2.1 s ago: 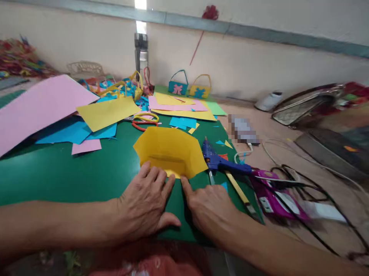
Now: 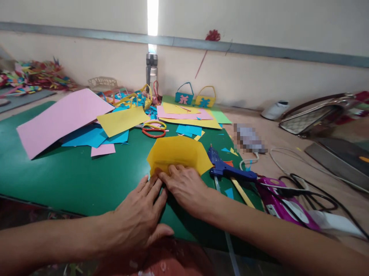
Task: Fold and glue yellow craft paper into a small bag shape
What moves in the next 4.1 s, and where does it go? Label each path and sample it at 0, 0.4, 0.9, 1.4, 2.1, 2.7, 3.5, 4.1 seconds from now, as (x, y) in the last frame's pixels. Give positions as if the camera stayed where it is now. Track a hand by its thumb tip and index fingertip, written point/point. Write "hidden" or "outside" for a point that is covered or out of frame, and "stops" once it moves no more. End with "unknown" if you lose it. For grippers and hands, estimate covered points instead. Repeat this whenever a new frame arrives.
left hand: (173, 230)/(168, 189) (171, 236)/(166, 191) (176, 246)/(170, 193) (176, 248)/(170, 193) (175, 247)/(168, 193) (176, 244)/(158, 204) (176, 239)/(160, 201) (179, 250)/(164, 187)
right hand: (167, 182)/(161, 175) (168, 182)/(159, 173) (165, 182)/(160, 177) (161, 176)/(160, 177) (162, 181)/(156, 176) (166, 184)/(154, 177) (165, 194)/(153, 180) (169, 194)/(161, 182)

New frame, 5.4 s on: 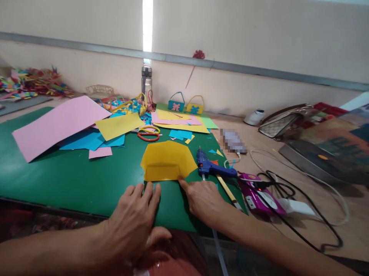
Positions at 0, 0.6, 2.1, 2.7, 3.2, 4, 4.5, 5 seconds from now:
left hand: (172, 230)/(160, 187) (191, 203)/(176, 183) (191, 190)/(174, 178) (192, 196)/(173, 181) (190, 188)/(173, 177) (190, 188)/(173, 178) (190, 196)/(175, 182) (190, 206)/(178, 184)
right hand: (192, 192)/(179, 179) (190, 188)/(189, 189) (190, 166)/(187, 146) stops

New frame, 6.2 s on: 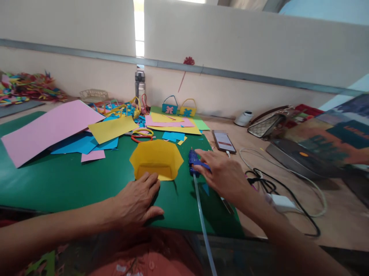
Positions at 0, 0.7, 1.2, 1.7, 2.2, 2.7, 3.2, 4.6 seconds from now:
blue hot glue gun: (197, 163) (195, 162) (201, 185) (201, 200) (203, 199) (209, 200) (201, 191) (212, 185)
left hand: (163, 208)/(158, 188) (151, 174)/(159, 174) (153, 174)/(164, 170) (154, 174)/(160, 172) (158, 171)/(159, 172) (159, 174)/(159, 175) (157, 166)/(159, 168) (158, 175)/(164, 173)
right hand: (195, 166)/(193, 152) (217, 171)/(200, 157) (206, 198)/(198, 178) (206, 215)/(195, 193) (207, 213)/(196, 197) (208, 213)/(200, 198) (211, 203)/(201, 185) (231, 208)/(220, 197)

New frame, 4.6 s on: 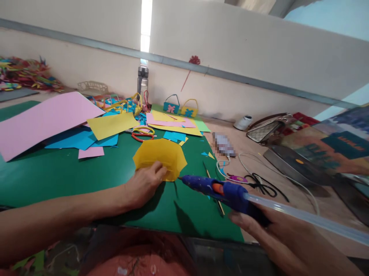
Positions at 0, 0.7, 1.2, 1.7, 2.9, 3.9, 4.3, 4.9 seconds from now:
folded yellow craft paper: (160, 158) (154, 158) (164, 163) (163, 160) (167, 161) (164, 159) (163, 157) (163, 154)
blue hot glue gun: (219, 191) (171, 159) (204, 158) (234, 191) (184, 173) (175, 168) (159, 166) (155, 166)
left hand: (159, 176)/(165, 174) (158, 186)/(163, 181) (161, 191)/(163, 183) (166, 196)/(163, 183) (166, 194)/(161, 188) (164, 197)/(160, 194) unknown
right hand: (238, 217)/(225, 204) (181, 168)/(182, 162) (206, 173)/(203, 161) (208, 207)/(202, 202) (186, 187)/(187, 184) (177, 184)/(177, 180) (163, 186)/(160, 179) (158, 182)/(156, 176)

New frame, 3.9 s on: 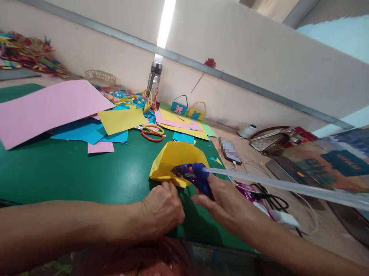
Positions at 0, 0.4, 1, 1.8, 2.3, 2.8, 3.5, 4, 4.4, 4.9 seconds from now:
blue hot glue gun: (194, 175) (181, 172) (176, 171) (190, 173) (254, 168) (209, 172) (223, 179) stops
right hand: (195, 191)/(194, 187) (181, 192)/(177, 184) (176, 188)/(173, 181) (191, 191)/(188, 180) (241, 179)/(240, 174) (215, 182)/(209, 168) (180, 196)/(173, 185) (175, 194)/(172, 184) (177, 191)/(171, 180) (174, 188)/(171, 181)

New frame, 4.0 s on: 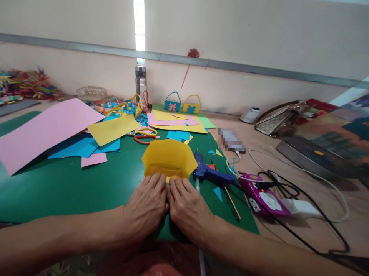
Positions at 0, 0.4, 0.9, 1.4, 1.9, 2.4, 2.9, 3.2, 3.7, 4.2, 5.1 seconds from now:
left hand: (166, 197)/(165, 188) (166, 199)/(167, 187) (172, 199)/(169, 177) (170, 201)/(171, 173) (176, 201)/(173, 172) (181, 206)/(172, 176) (178, 205)/(170, 174) (179, 207)/(170, 175) (176, 203)/(168, 183) (179, 205)/(168, 182) (175, 221)/(163, 186)
right hand: (170, 195)/(167, 185) (173, 191)/(166, 181) (171, 188)/(167, 182) (169, 187)/(165, 179) (170, 186)/(166, 174) (174, 185)/(169, 175) (172, 187)/(167, 176) (173, 187)/(168, 175) (179, 192)/(172, 181) (179, 186)/(172, 179) (175, 193)/(171, 183)

